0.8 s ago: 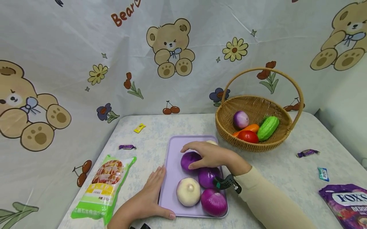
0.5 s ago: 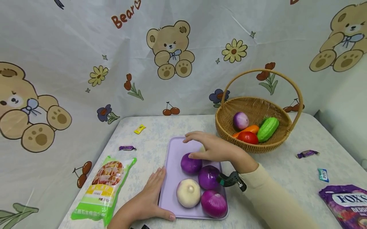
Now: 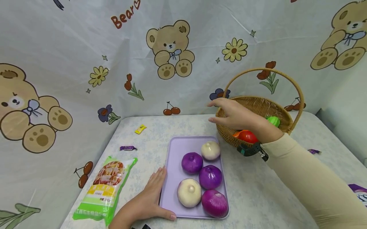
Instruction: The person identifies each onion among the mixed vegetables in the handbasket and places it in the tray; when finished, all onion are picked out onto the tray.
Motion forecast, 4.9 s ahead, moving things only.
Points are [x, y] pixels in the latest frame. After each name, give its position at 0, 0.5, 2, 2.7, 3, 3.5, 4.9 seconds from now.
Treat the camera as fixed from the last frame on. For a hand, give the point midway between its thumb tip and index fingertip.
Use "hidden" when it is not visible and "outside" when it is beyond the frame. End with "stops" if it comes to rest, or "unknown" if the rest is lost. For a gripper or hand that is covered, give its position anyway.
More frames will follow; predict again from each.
purple onion with a pale patch: [241, 120] [241, 120] [241, 116] [233, 110] [226, 109] [199, 126] [194, 146]
right hand: [211, 114] [235, 102] [240, 118] [233, 111] [226, 110] [200, 129] [196, 143]

